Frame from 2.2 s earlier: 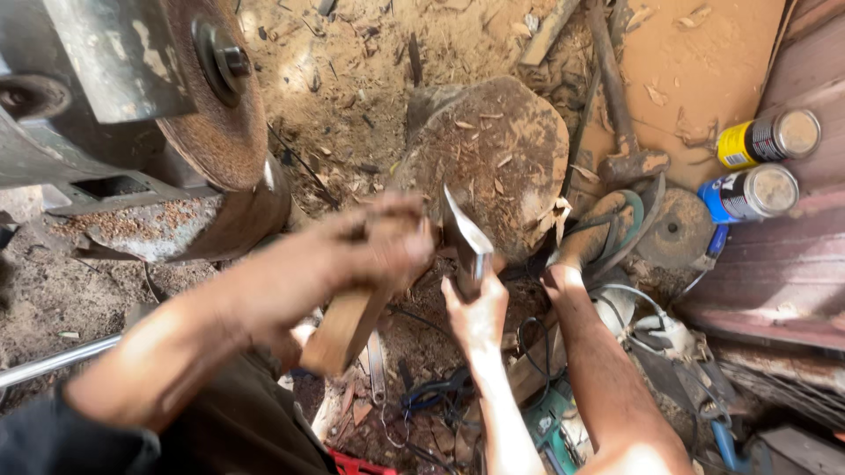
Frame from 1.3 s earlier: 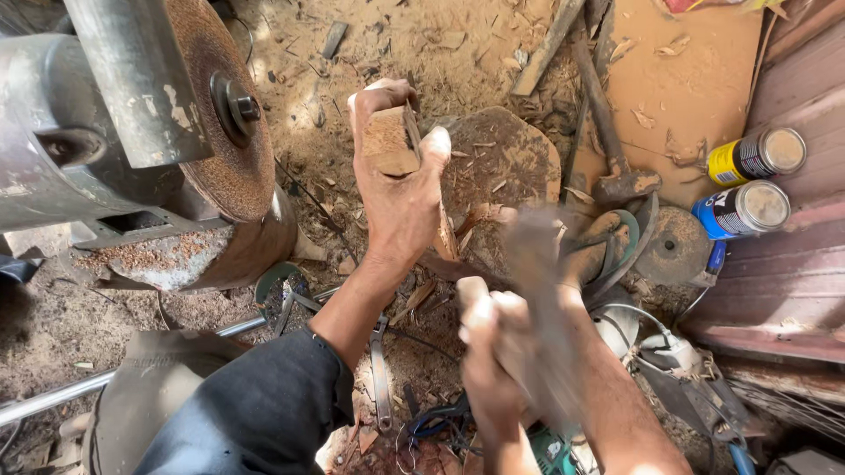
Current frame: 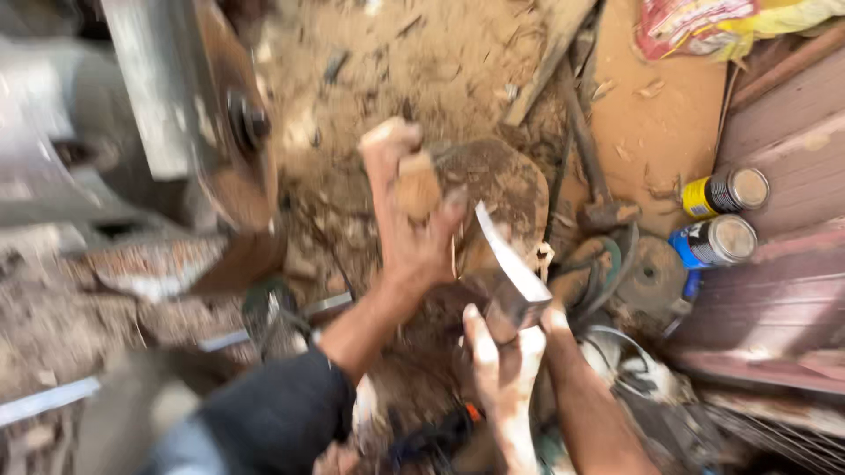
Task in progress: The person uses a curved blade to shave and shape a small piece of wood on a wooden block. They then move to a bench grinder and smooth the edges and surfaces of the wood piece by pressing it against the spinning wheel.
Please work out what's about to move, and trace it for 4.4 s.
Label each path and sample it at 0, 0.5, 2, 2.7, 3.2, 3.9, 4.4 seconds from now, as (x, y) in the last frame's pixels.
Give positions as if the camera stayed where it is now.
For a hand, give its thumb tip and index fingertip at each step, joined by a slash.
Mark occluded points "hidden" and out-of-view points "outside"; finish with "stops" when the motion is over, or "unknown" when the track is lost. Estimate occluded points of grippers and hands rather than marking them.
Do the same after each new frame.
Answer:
curved wooden piece: (420, 191) (425, 193) (419, 186) (415, 199) (411, 191) (424, 154) (460, 116)
hatchet with wooden handle: (512, 288) (534, 309) (520, 319) (520, 305) (506, 276) (576, 296) (543, 262)
left hand: (453, 177)/(420, 126) (464, 192)/(425, 146) (448, 206)/(417, 161) (452, 187)/(421, 147) (460, 198)/(425, 141) (468, 143)/(444, 128) (491, 92)/(435, 66)
right hand: (476, 307)/(487, 285) (483, 324)/(498, 316) (474, 320)/(490, 306) (472, 326)/(480, 317) (477, 301)/(484, 302) (522, 304)/(525, 292) (502, 274)/(515, 281)

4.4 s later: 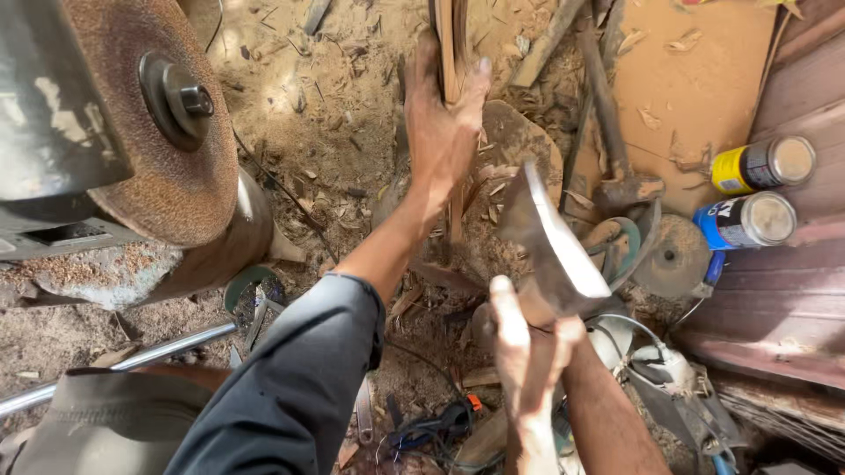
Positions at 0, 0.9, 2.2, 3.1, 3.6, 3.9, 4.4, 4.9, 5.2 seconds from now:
curved wooden piece: (452, 82) (439, 90) (443, 69) (406, 89) (425, 113) (428, 120) (432, 104) (422, 110) (431, 112)
hatchet with wooden handle: (552, 264) (494, 243) (534, 266) (475, 237) (477, 240) (545, 294) (488, 244) (480, 251) (470, 256)
left hand: (491, 51)/(419, 11) (471, 68)/(424, 23) (463, 53)/(438, 32) (439, 73)/(398, 32) (460, 127)/(432, 97) (464, 127)/(441, 101) (449, 104)/(405, 75) (442, 116)/(406, 77) (459, 113)/(423, 83)
right hand: (502, 278)/(518, 283) (467, 264)/(480, 256) (486, 272)/(483, 274) (453, 263)/(463, 256) (457, 256)/(468, 239) (456, 258)/(470, 250) (457, 263)/(474, 253) (456, 277)/(465, 261) (470, 285)/(479, 277)

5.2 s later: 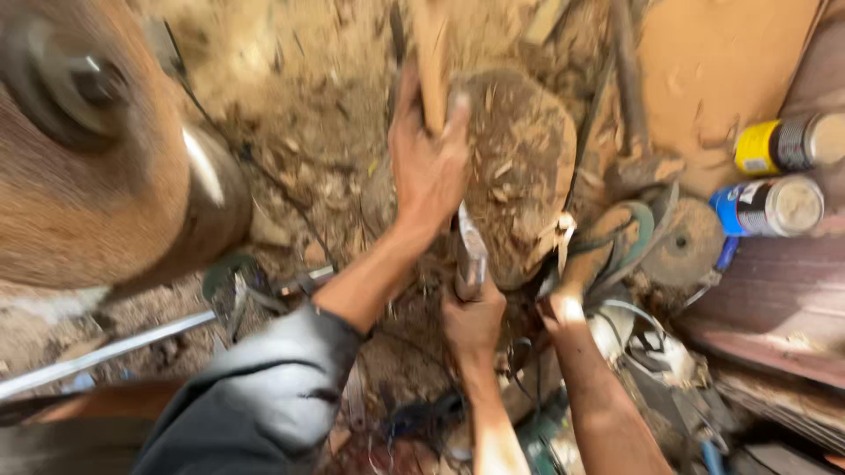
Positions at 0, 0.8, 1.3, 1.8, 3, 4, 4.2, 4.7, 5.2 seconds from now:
curved wooden piece: (433, 99) (338, 317) (268, 420) (241, 416) (295, 317) (274, 417) (244, 401) (232, 393) (223, 383)
hatchet with wooden handle: (470, 257) (420, 307) hidden hidden hidden (461, 292) stops
left hand: (468, 103)/(424, 61) (243, 250)/(311, 234) (160, 275)/(155, 271) (78, 207)/(78, 243) (310, 420)/(287, 324) (280, 383)/(283, 335) (255, 425)/(258, 344) (282, 404)/(228, 314) (276, 411)/(231, 320)
right hand: (469, 290)/(478, 280) (323, 419)/(357, 331) (271, 393)/(284, 315) (239, 367)/(252, 299) (301, 277)/(285, 245) (261, 369)/(308, 267) (203, 411)/(230, 296) (145, 365)/(190, 253) (151, 358)/(184, 251)

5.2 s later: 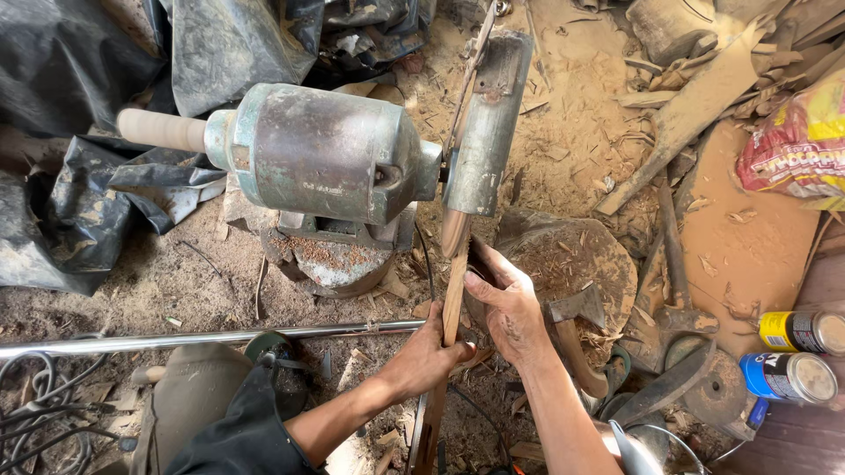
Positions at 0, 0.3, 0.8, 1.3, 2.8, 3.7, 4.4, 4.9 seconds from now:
curved wooden piece: (450, 323) (451, 322) (452, 311) (452, 311) (449, 321) (454, 302) (450, 318) (451, 320)
left hand: (473, 354)/(430, 301) (463, 352)/(429, 295) (452, 351)/(437, 291) (452, 350)/(431, 298) (461, 353)/(429, 294) (462, 326)/(444, 273) (453, 353)/(431, 299) (447, 357)/(431, 300)
right hand: (469, 274)/(468, 237) (471, 279)/(468, 246) (469, 270)/(465, 240) (469, 273)/(467, 242) (464, 281)/(463, 249) (471, 245)/(471, 221) (467, 276)/(465, 246) (467, 277)/(464, 245)

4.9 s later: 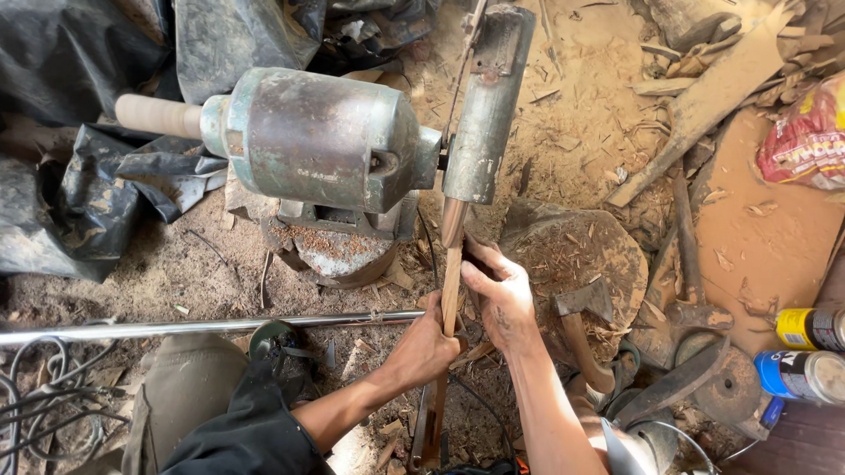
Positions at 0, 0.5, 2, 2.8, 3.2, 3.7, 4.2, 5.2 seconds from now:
curved wooden piece: (449, 311) (452, 279) (472, 322) (453, 299) (453, 311) (448, 329) (454, 307) (446, 331)
left hand: (445, 349)/(431, 291) (467, 296)/(445, 253) (487, 350)/(461, 308) (472, 323)/(463, 289) (471, 342)/(454, 291) (472, 355)/(434, 293) (474, 325)/(462, 296) (465, 361)/(458, 323)
right hand: (464, 268)/(463, 236) (468, 219)/(468, 203) (496, 285)/(504, 241) (471, 228)/(462, 211) (468, 247)/(462, 222) (462, 267)/(456, 238) (470, 236)/(463, 217) (459, 267)/(454, 240)

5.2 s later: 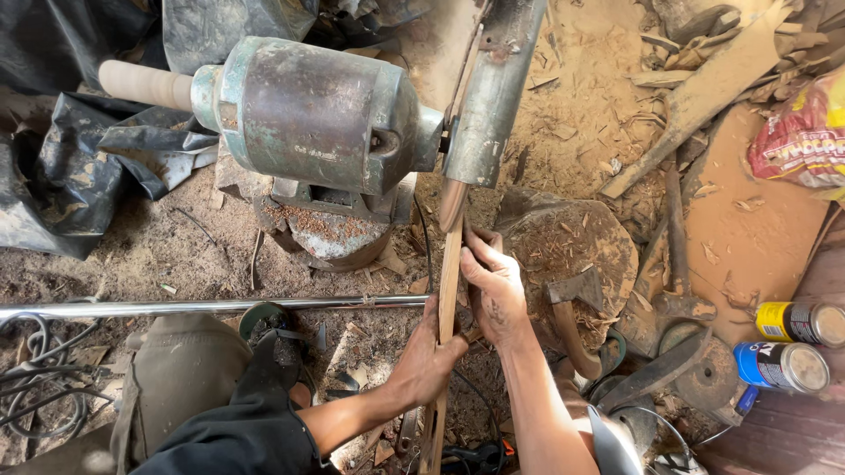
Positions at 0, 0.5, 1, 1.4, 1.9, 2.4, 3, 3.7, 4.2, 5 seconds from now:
curved wooden piece: (446, 317) (452, 292) (452, 288) (448, 315) (457, 341) (452, 315) (456, 281) (454, 303) (451, 343) (451, 315)
left hand: (465, 346)/(456, 308) (476, 298)/(447, 264) (469, 306)/(461, 293) (466, 328)/(456, 330) (480, 358)/(434, 309) (464, 312)/(429, 288) (480, 287)/(437, 262) (479, 322)/(445, 269) (473, 373)/(460, 337) (475, 331)/(433, 285)
right hand: (462, 252)/(456, 225) (471, 223)/(464, 204) (470, 225)/(463, 207) (463, 251)/(456, 228) (475, 283)/(475, 243) (471, 247)/(470, 213) (475, 202)/(462, 198) (469, 237)/(465, 205) (465, 297)/(461, 249) (466, 242)/(464, 211)

